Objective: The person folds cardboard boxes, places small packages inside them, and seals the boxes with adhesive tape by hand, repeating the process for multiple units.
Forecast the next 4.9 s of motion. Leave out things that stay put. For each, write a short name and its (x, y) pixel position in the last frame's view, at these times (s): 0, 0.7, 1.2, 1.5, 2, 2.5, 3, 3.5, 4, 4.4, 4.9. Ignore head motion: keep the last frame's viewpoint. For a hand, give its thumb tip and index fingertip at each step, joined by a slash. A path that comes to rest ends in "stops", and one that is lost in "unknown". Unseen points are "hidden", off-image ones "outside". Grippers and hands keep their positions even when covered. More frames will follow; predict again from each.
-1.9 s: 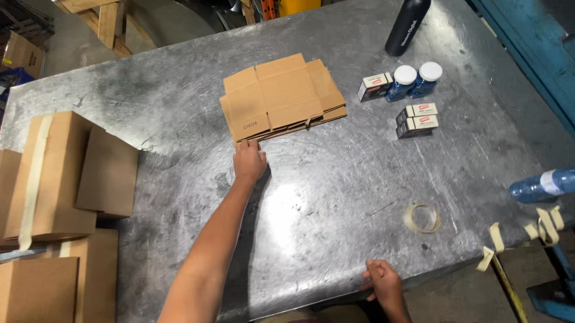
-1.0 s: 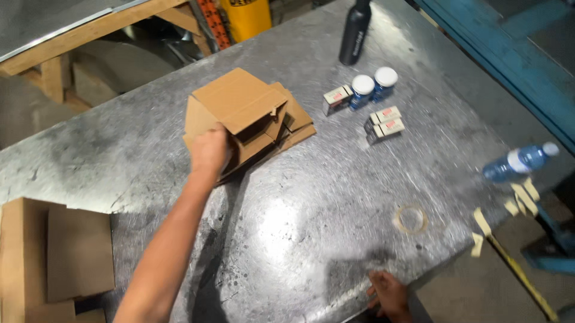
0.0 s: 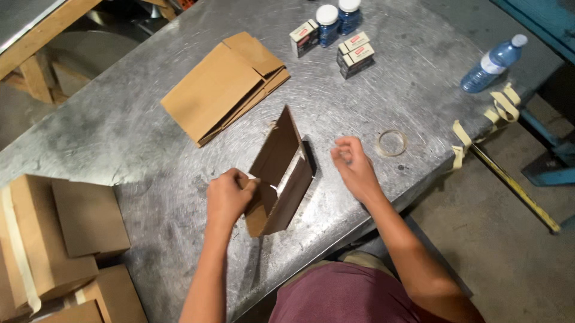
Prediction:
small brown cardboard box: (279, 175) (279, 171) (281, 178) (278, 187) (285, 183) (303, 177) (312, 173) (299, 181) (273, 193) (264, 198) (270, 191)
strip of masking tape: (457, 157) (457, 157) (457, 157) (457, 157) (457, 157) (457, 157) (456, 161) (444, 173) (286, 194) (279, 183) (280, 179)
left hand: (254, 182)/(247, 183) (254, 150)/(249, 161) (268, 179)/(241, 157) (261, 175)/(254, 163) (288, 220)/(270, 183) (304, 212)/(292, 174) (303, 209)/(291, 174) (302, 195)/(293, 177) (283, 192)/(280, 181) (244, 181)/(260, 189) (242, 178)/(243, 177)
right hand: (332, 154)/(337, 145) (305, 190)/(306, 170) (315, 209)/(311, 181) (310, 205)/(313, 195) (307, 190)/(325, 163) (430, 178)/(432, 175) (458, 164)/(457, 165) (442, 158)/(440, 151) (280, 195)/(275, 192) (302, 184)/(293, 156) (327, 165)/(335, 170)

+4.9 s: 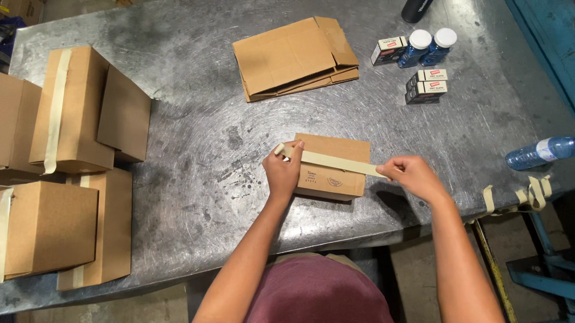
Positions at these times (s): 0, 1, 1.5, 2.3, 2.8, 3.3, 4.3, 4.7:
small brown cardboard box: (330, 167) (330, 165) (328, 168) (329, 163) (311, 153) (328, 136) stops
small black and white carton: (427, 92) (427, 92) (427, 92) (427, 92) (427, 92) (427, 92) (409, 80) (328, 127)
left hand: (301, 146)/(301, 145) (298, 151)/(293, 159) (287, 167)/(288, 179) (304, 146)/(296, 163) (273, 147)/(284, 148) (299, 118)/(294, 129) (294, 135)/(289, 137) (294, 136)/(291, 137)
right hand: (380, 170)/(384, 178) (368, 164)/(371, 172) (356, 181)/(361, 180) (351, 166)/(363, 158) (350, 191)/(350, 179) (350, 149)/(354, 134) (394, 85)/(432, 67) (328, 149)/(326, 121)

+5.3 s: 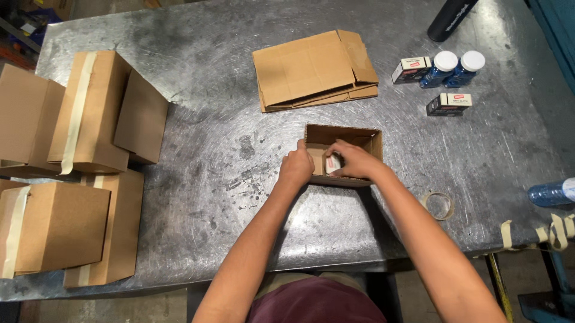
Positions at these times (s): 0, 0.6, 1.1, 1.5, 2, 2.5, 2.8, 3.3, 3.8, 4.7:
small brown cardboard box: (343, 155) (340, 157) (342, 156) (341, 160) (342, 157) (341, 159) (337, 158) (335, 158) (336, 156) (330, 158)
small black and white carton: (333, 163) (345, 169) (345, 169) hidden hidden hidden hidden hidden hidden hidden
strip of masking tape: (506, 234) (506, 234) (506, 234) (506, 234) (506, 234) (506, 234) (506, 234) (510, 256) (541, 274) (328, 160)
left hand: (305, 153)/(304, 147) (335, 158)/(325, 138) (318, 151)/(312, 119) (328, 145)/(319, 142) (328, 167)/(330, 152) (321, 169)/(329, 152) (314, 171)/(326, 154) (313, 171)/(323, 152) (310, 168)/(325, 150) (327, 144)/(326, 149)
right hand: (336, 175)/(330, 157) (358, 171)/(370, 149) (347, 192)/(357, 165) (359, 177)/(378, 164) (370, 176)/(383, 174) (493, 248)/(498, 250) (503, 256)/(507, 252) (511, 266)/(503, 263) (548, 269)/(553, 267) (332, 162)/(326, 151)

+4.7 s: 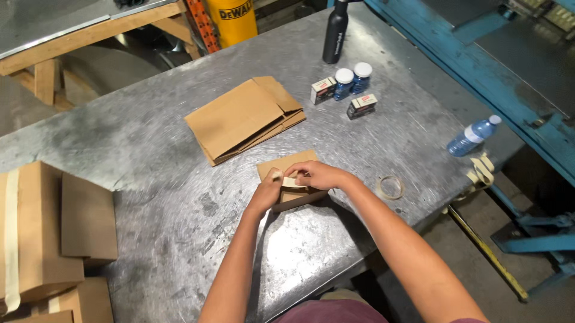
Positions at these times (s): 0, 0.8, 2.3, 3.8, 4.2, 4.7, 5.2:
small brown cardboard box: (292, 180) (294, 178) (292, 180) (239, 187) (15, 303) outside outside
strip of masking tape: (291, 182) (299, 176) (292, 177) (236, 190) outside outside outside
left hand: (285, 169)/(286, 174) (280, 177)/(277, 181) (262, 184)/(263, 188) (201, 214)/(209, 216) outside outside outside
right hand: (296, 182)/(286, 176) (328, 167)/(328, 161) (319, 168)/(320, 172) (262, 165)/(268, 173) outside/(37, 271) outside outside

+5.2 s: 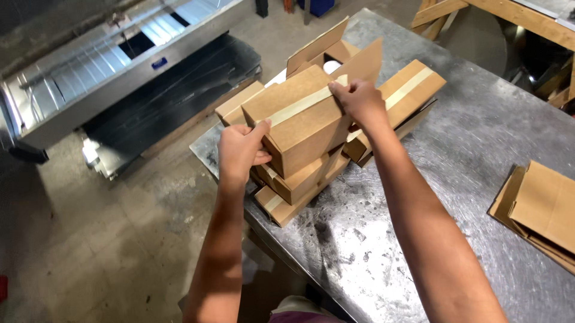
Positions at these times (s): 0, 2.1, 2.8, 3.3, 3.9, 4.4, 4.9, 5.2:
small brown cardboard box: (298, 119) hidden (413, 196) stops
long brown cardboard box: (544, 206) (508, 213) (566, 288) outside outside outside outside outside
right hand: (329, 87)/(341, 102) outside outside outside outside outside outside outside

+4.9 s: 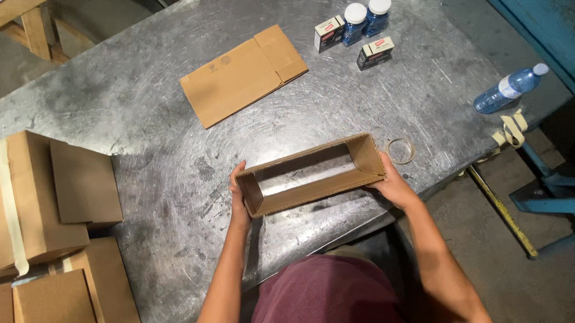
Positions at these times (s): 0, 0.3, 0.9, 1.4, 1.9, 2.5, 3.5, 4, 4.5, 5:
long brown cardboard box: (310, 175) (313, 168) (309, 169) (309, 168) (311, 172) (314, 172) hidden hidden (325, 167) (316, 175)
strip of masking tape: (499, 138) (499, 138) (499, 138) (499, 138) (499, 138) (499, 138) (501, 143) (498, 150) (496, 186) (438, 144)
left hand: (227, 184)/(243, 164) (228, 169)/(249, 158) (280, 173)/(256, 171) (233, 163)/(262, 162) (257, 184)/(259, 165) (329, 193)/(318, 162) unknown
right hand: (371, 186)/(375, 154) (358, 186)/(373, 145) (354, 168)/(357, 152) (358, 161)/(359, 152) (352, 160)/(373, 150) (382, 157)/(388, 152) (502, 148)/(506, 143) (498, 152)/(493, 152) (495, 184)/(487, 184) (438, 136)/(433, 132)

